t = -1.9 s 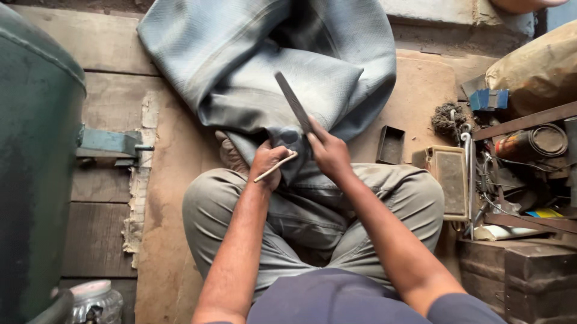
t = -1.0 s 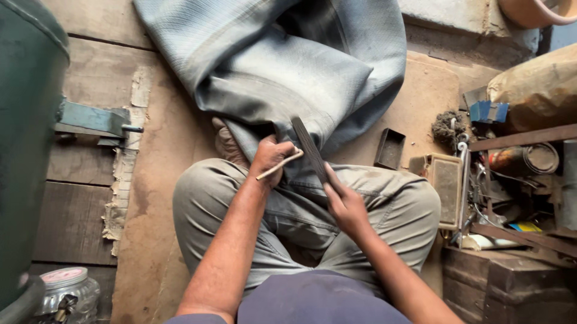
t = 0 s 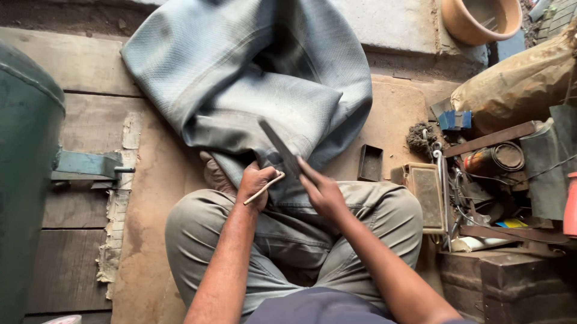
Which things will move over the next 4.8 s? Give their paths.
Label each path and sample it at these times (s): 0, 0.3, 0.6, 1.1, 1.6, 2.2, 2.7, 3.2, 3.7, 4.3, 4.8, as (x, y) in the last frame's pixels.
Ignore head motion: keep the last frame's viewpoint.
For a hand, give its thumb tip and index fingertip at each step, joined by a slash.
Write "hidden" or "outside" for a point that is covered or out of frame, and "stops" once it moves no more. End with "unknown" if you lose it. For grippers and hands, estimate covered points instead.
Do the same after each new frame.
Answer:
metal rasp file: (282, 151) (284, 160) (285, 150) (272, 132) (262, 137) (266, 138) (273, 151) (291, 171) (297, 172) (296, 173) (285, 156)
right hand: (304, 180)/(303, 159) (302, 189)/(301, 168) (304, 175)/(301, 155) (288, 155)/(286, 138) (285, 163)/(280, 141) (288, 163)/(283, 142) (298, 178)/(293, 158) (312, 190)/(307, 169) (317, 192)/(312, 172) (317, 196)/(311, 176) (312, 176)/(303, 156)

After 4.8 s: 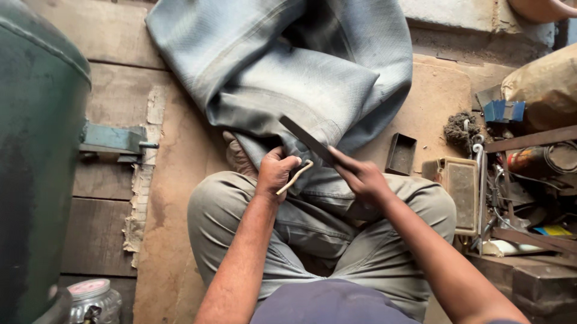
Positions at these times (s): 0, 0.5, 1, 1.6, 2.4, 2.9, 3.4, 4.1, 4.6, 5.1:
metal rasp file: (312, 144) (289, 126) (280, 125) (269, 124) (316, 155) (311, 129) (294, 115) (310, 120) (305, 123) (307, 142)
right hand: (339, 167)/(332, 145) (319, 155)/(312, 134) (309, 151)/(302, 130) (302, 150)/(293, 129) (340, 180)/(336, 159) (331, 161)/(330, 140) (312, 144)/(312, 123) (326, 150)/(327, 129) (320, 155)/(320, 136) (320, 168)/(321, 147)

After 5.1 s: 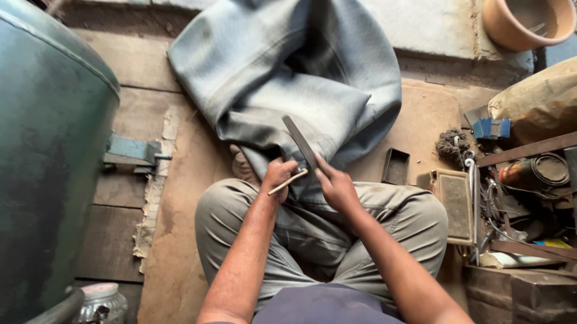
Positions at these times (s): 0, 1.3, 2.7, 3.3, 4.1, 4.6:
metal rasp file: (304, 148) (288, 132) (312, 153) (310, 155) (306, 162) (312, 169)
right hand: (317, 171)/(317, 152) (309, 158)/(306, 140) (332, 184)/(332, 165) (330, 183)/(329, 164) (327, 189)/(324, 168) (331, 193)/(327, 172)

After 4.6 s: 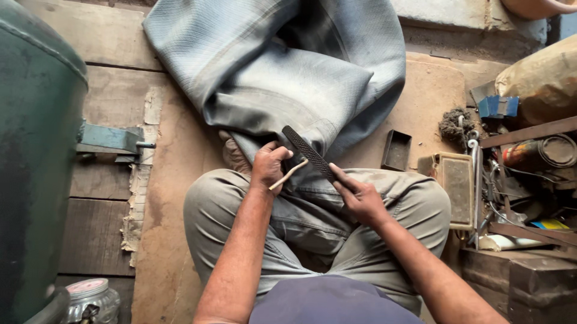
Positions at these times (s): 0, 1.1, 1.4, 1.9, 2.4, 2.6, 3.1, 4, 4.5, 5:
metal rasp file: (312, 157) (309, 149) (291, 129) (313, 109) (313, 109) (312, 111) (306, 110) (300, 112) stops
grey rubber inner tube: (283, 61) (282, 62) (288, 63) (287, 69) (288, 71) (291, 71) (288, 75) (287, 73) (284, 69) (283, 67)
thin pale stick: (288, 175) (281, 175) (275, 173) (276, 178) (276, 176) (277, 175) (278, 179) (281, 180) (280, 179) (268, 177)
left hand: (288, 152)/(291, 144) (290, 156)/(292, 141) (288, 154)/(291, 144) (269, 132)/(279, 132) (265, 129)/(282, 129) (270, 128)/(281, 126) (272, 128)/(282, 128) (274, 127)/(289, 128) (273, 128)/(290, 131) (268, 131)/(278, 130)
right hand: (332, 182)/(329, 160) (330, 179)/(328, 157) (312, 159)/(311, 138) (325, 130)/(328, 112) (328, 130)/(329, 113) (327, 132)/(328, 115) (320, 128)/(320, 108) (314, 133)/(315, 112) stops

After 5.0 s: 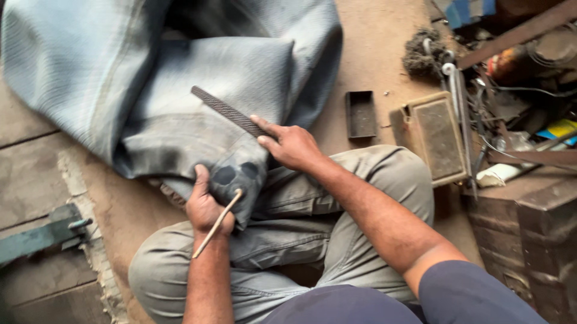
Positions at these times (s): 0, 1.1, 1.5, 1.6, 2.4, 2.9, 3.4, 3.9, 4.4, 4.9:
metal rasp file: (234, 116) (256, 115) (254, 107) stops
grey rubber inner tube: (180, 76) (202, 69) (212, 70) (211, 75) (214, 80) (201, 86) (194, 88) (186, 88) stops
thin pale stick: (217, 223) (219, 222) (217, 226) (216, 228) (222, 238) (226, 207) (227, 209) (216, 218) stops
small thin pin: hidden hidden hidden hidden hidden hidden (238, 138) (233, 135) (232, 122) (233, 124)
left hand: (197, 166)/(211, 155) (193, 168)/(205, 155) (185, 177)/(203, 171) (175, 189)/(185, 193) (174, 204)/(192, 228) (198, 160)/(220, 148) (199, 175)/(191, 170) (226, 146)/(215, 140) (227, 131)/(229, 133) (230, 132)/(231, 133)
right hand: (260, 140)/(252, 116) (290, 115)/(295, 119) (425, 38)/(427, 36) (446, 34)/(448, 34) (468, 26)/(479, 26) (292, 99)/(293, 96) (242, 130)/(235, 132) (239, 127)/(234, 127) (246, 108)/(242, 115) (247, 108)/(246, 112)

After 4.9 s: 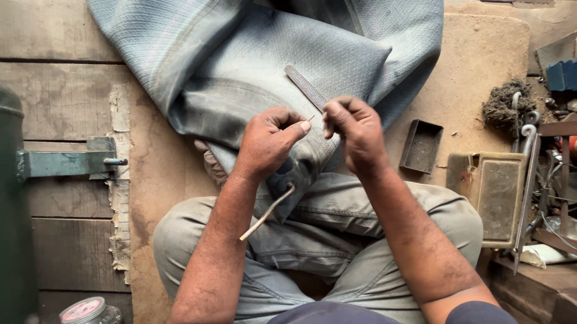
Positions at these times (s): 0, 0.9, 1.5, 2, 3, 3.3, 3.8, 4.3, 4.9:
grey rubber inner tube: (275, 63) (275, 63) (275, 63) (275, 63) (289, 58) stops
thin pale stick: (267, 213) (267, 213) (267, 213) (267, 213) (282, 214) (268, 202) (278, 201) (274, 194) (275, 195)
small thin pin: (312, 118) (320, 114) (314, 114) (326, 115) (300, 147) (300, 151) (302, 153) hidden hidden
left hand: (307, 126)/(304, 127) (298, 111)/(293, 124) (306, 121)/(302, 121) (260, 113)/(256, 106) (271, 181)/(283, 166) (271, 170)/(277, 158) (275, 167)/(279, 158) stops
right hand: (333, 107)/(329, 110) (332, 106)/(327, 108) (331, 109)/(323, 111) (325, 118)/(326, 108) (306, 142)/(298, 139) (305, 148)/(305, 145) stops

